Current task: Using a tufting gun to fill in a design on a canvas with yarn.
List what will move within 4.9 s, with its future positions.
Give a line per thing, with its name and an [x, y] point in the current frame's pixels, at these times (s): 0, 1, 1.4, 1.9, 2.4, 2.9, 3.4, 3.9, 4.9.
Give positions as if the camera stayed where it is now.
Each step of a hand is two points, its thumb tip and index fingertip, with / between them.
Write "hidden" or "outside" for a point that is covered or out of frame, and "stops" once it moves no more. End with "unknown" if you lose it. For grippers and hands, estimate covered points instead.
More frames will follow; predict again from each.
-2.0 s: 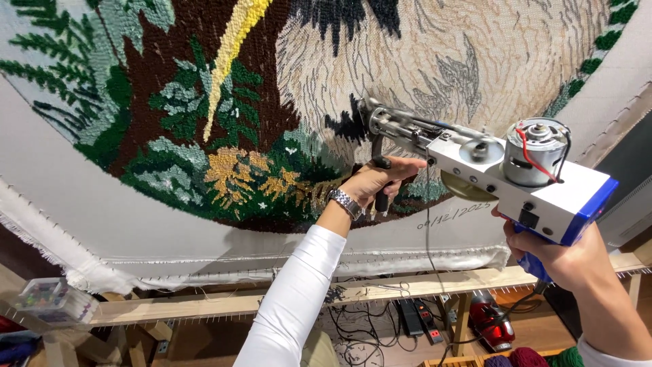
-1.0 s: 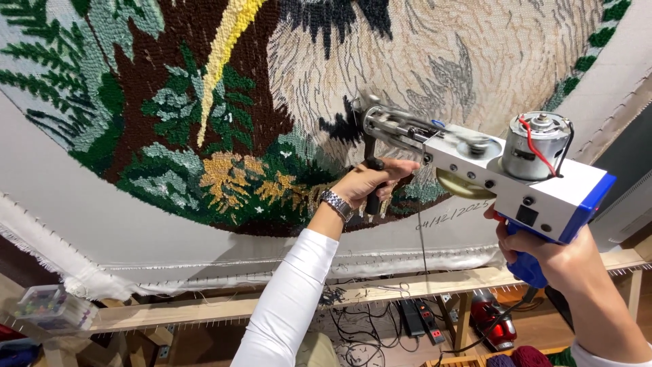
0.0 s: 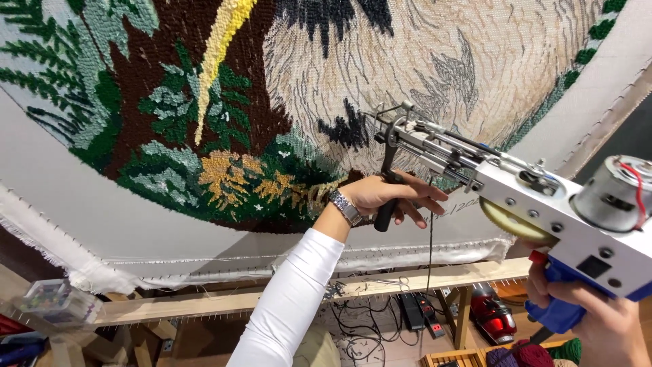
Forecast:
white and blue tufting gun: [535, 207] [497, 213] [486, 207] [464, 192] [468, 190] [476, 191] [516, 230] [501, 221] [465, 196]
left hand: [422, 193]/[443, 198] [406, 209]/[424, 215] [405, 202]/[422, 208] [400, 174]/[416, 181] [396, 174]/[415, 171] [405, 171]/[402, 176] [412, 205]/[433, 207] [413, 213]/[427, 219] [394, 184]/[412, 185]
right hand: [555, 282]/[539, 245] [515, 287]/[501, 257] [501, 280]/[499, 243] [473, 260]/[473, 233] [479, 259]/[478, 233] [484, 263]/[483, 229] [528, 305]/[512, 268] [519, 298]/[516, 258] [471, 267]/[472, 244]

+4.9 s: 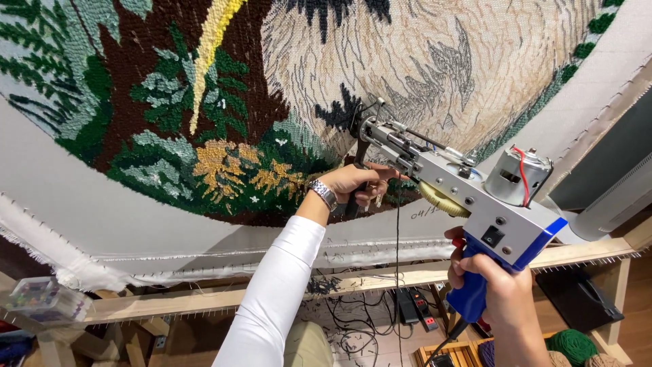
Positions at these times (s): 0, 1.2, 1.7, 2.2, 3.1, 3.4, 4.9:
white and blue tufting gun: [458, 190] [503, 221] [517, 230] [491, 218] [464, 191] [468, 188] [517, 224]
left hand: [388, 178]/[406, 179] [411, 208]/[423, 212] [412, 212]/[424, 213] [399, 216]/[407, 218] [387, 185]/[405, 186] [391, 181]/[408, 178] [406, 200]/[428, 206]
right hand: [464, 259]/[465, 237] [518, 296]/[514, 253] [523, 307]/[518, 270] [503, 297]/[506, 254] [464, 262]/[467, 249] [468, 259]/[474, 247] [519, 304]/[523, 284]

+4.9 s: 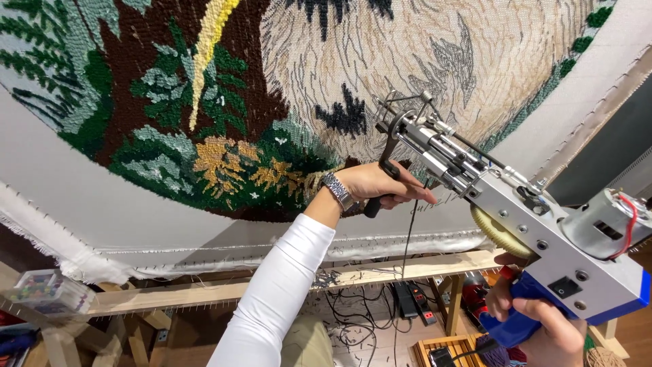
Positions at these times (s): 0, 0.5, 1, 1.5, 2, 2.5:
white and blue tufting gun: [520, 219] [497, 214] [495, 213] [504, 222] stops
left hand: [408, 195]/[430, 201] [405, 208]/[428, 206] [404, 206]/[427, 200] [353, 153]/[363, 141] [358, 160]/[359, 152] [351, 159]/[362, 151]
right hand: [520, 299]/[525, 279] [507, 293]/[505, 256] [504, 293]/[507, 262] [531, 300]/[525, 280] [525, 303]/[512, 268] [526, 299]/[514, 268]

